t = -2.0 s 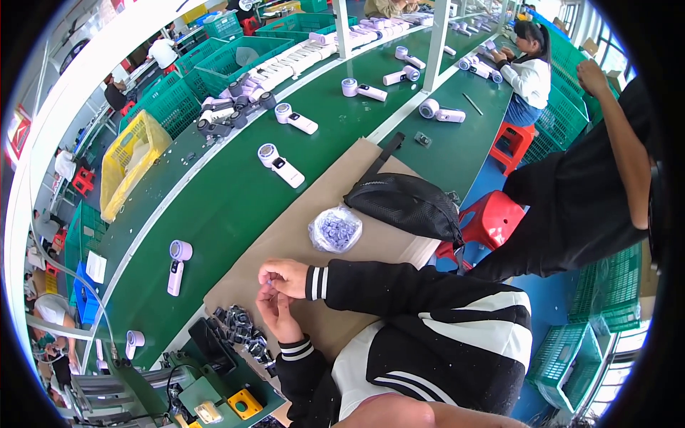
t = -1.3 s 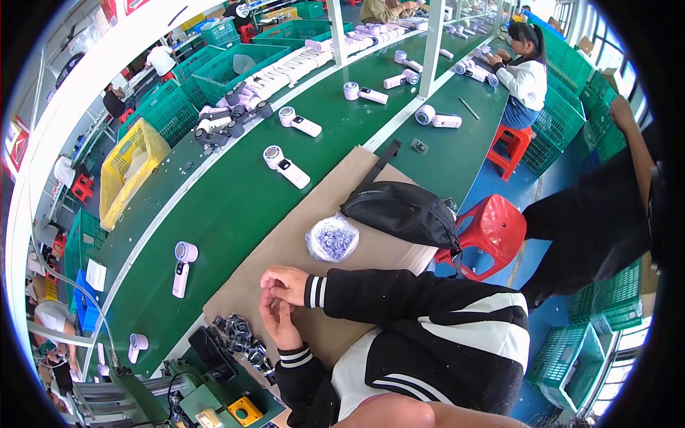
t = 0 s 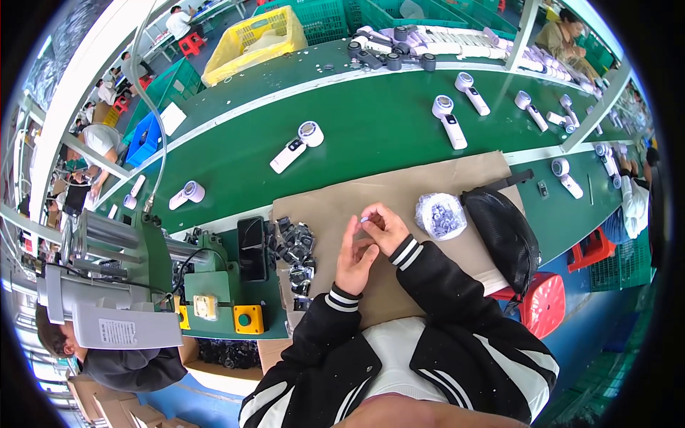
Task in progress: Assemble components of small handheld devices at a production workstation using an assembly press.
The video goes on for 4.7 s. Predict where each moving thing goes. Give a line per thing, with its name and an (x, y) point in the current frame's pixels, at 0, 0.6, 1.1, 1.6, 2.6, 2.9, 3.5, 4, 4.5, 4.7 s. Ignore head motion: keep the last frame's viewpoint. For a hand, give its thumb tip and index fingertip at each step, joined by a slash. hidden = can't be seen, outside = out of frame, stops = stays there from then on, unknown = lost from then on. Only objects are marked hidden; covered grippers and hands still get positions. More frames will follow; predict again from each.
lilac handheld fan: (187, 195) (187, 195) (187, 195) (214, 178) (250, 152) (375, 198) (373, 239) (360, 243) (358, 236) (360, 228)
small purple button: (364, 219) (366, 214) (365, 227) (361, 239) (358, 238) (366, 221) (368, 224) hidden hidden hidden
left hand: (375, 250)/(357, 219) (349, 254)/(343, 222) (224, 188)/(209, 179) (204, 202)/(202, 188) (232, 177)/(220, 165) (343, 209)/(320, 188) (363, 240)/(352, 219) (306, 246)/(298, 236) (292, 237)/(291, 231) (269, 223)/(267, 212)
right hand: (367, 225)/(364, 219) (374, 220)/(373, 215) (366, 231)/(364, 226) (366, 242)/(362, 240) (363, 240)/(359, 240) (372, 224)/(369, 221) (377, 230)/(374, 228) (371, 227)/(369, 226) (368, 222)/(367, 218) (370, 217)/(370, 213)

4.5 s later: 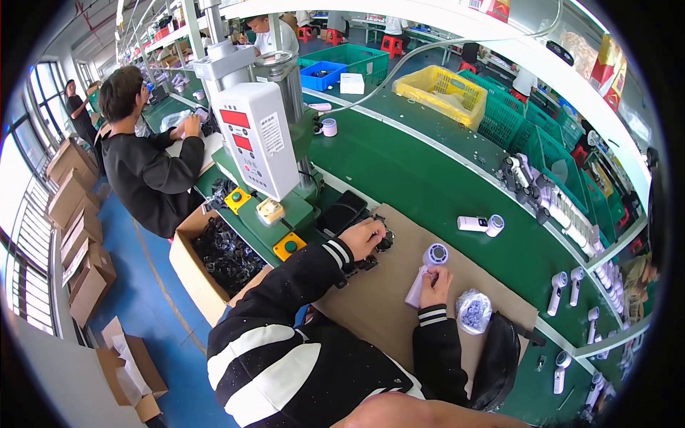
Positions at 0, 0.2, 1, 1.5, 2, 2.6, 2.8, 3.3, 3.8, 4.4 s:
lilac handheld fan: (427, 273) (430, 271) (431, 274) (431, 274) (430, 274) (435, 271) (439, 270) (449, 266) (453, 261) (452, 252)
black display cover: hidden (379, 208) (437, 265) (443, 267) (438, 269) (443, 269) (445, 270) (451, 271) (452, 261) (453, 252)
left hand: (379, 237)/(382, 232) (379, 212)/(385, 205) (425, 274)/(429, 264) (413, 271)/(419, 261) (417, 273)/(416, 265) (418, 269)/(420, 261) (418, 268)/(422, 258) (418, 266)/(423, 254) (424, 264)/(430, 256) (429, 275)/(428, 254)
right hand: (428, 277)/(430, 274) (431, 276)/(434, 273) (434, 277)/(435, 277) (435, 280)/(436, 280) (431, 281)/(432, 283) (424, 277)/(433, 267) (427, 275)/(435, 265) (433, 271)/(438, 263) (438, 272)/(441, 265) (440, 274)/(432, 273)

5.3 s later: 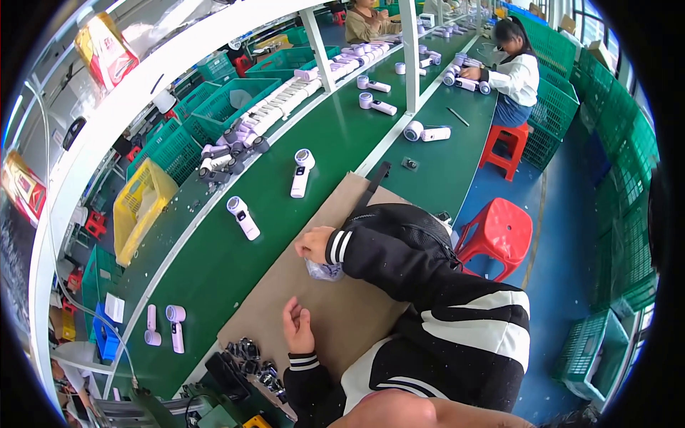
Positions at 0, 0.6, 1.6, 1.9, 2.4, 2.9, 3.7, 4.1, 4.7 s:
lilac handheld fan: (152, 325) (152, 325) (152, 325) (152, 325) (156, 316) (157, 304) (281, 325) stops
right hand: (305, 253)/(296, 253) (322, 266)/(319, 264) (283, 293)/(277, 292) (288, 321)/(285, 319) (280, 324)/(278, 325) (278, 320)/(277, 320) (278, 321)/(279, 322) (277, 325)/(277, 324) (277, 324)/(273, 317)

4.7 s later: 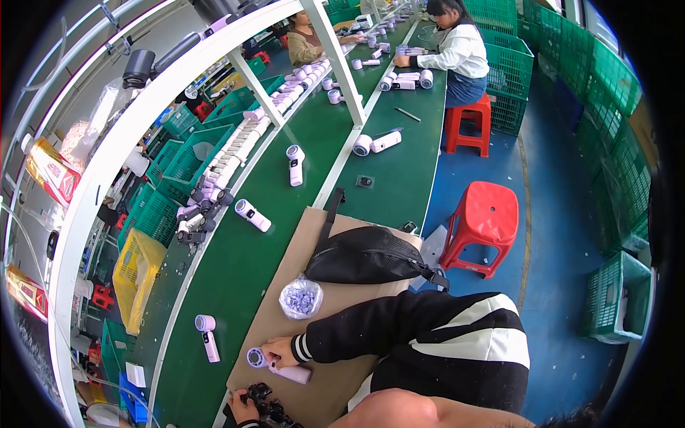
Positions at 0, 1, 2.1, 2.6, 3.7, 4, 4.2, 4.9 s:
lilac handheld fan: (278, 366) (262, 369) (253, 384) (237, 389) (244, 407) (236, 390) (222, 385) (222, 385)
black display cover: (245, 397) (225, 386) (229, 396) (220, 409) (243, 415) (236, 392) (212, 377) (212, 377)
left hand: (249, 401)/(244, 393) (255, 384)/(246, 383) (281, 369)/(277, 371) (274, 352)/(267, 348) (254, 350)/(256, 341) (253, 350)/(245, 347) (258, 352)/(245, 356) (283, 355)/(261, 355)
right hand: (277, 364)/(271, 358) (285, 364)/(274, 358) (283, 358)/(283, 352) (280, 342)/(267, 337) (278, 355)/(282, 354) (252, 331)/(252, 330) (249, 333)/(240, 312) (247, 336)/(234, 330)

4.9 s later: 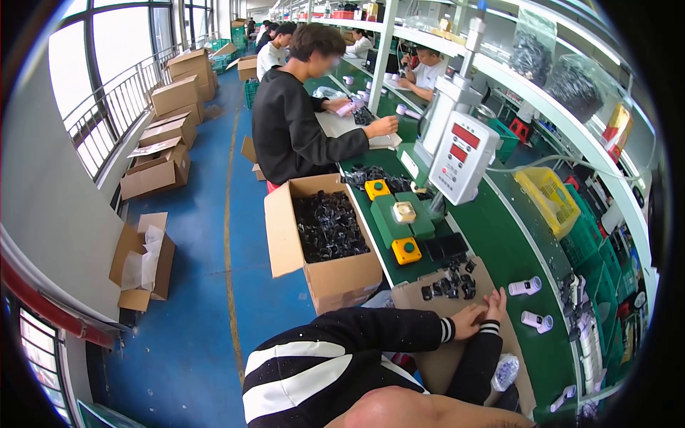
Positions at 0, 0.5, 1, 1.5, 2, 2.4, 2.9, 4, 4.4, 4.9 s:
left hand: (478, 326)/(488, 309) (459, 339)/(470, 334) (459, 334)/(467, 333) (456, 339)/(464, 341) (452, 344)/(461, 343) (449, 350)/(458, 350) (403, 358)/(414, 359) (405, 308)/(416, 312) (372, 298)/(381, 304) (313, 300)/(322, 309)
right hand: (492, 297)/(500, 288) (496, 299)/(498, 292) (480, 302)/(481, 295) (516, 376)/(521, 369) (494, 384)/(499, 376) (502, 380)/(503, 380) (484, 334)/(485, 332) (478, 325)/(478, 322) stops

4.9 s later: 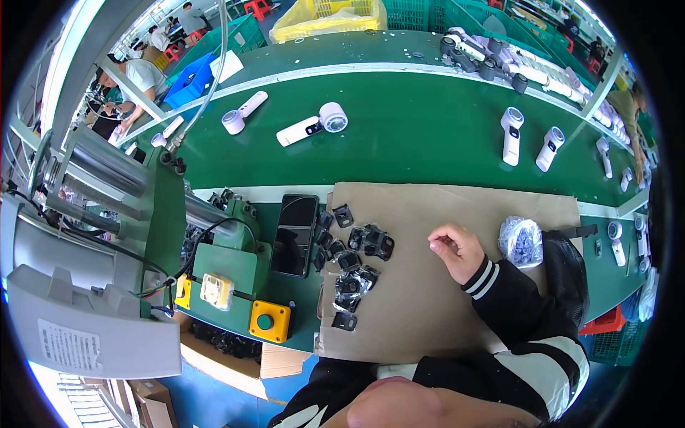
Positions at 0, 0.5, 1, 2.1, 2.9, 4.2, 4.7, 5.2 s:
lilac handheld fan: (244, 111) (244, 111) (244, 111) (244, 111) (244, 111) (244, 111) (315, 100) (380, 144)
left hand: (302, 377)/(315, 372) (324, 352)/(334, 340) (344, 325)/(343, 311) (368, 281)/(380, 259) (360, 282)/(374, 266) (325, 138)/(299, 121) (305, 119)/(285, 103) (324, 144)/(346, 120)
right hand: (435, 245)/(433, 244) (433, 242)/(430, 241) (429, 236)/(426, 235) (429, 238)/(424, 237) (430, 240)/(425, 243) (427, 243)/(425, 242) (423, 249)/(420, 248) (440, 228)/(439, 225)

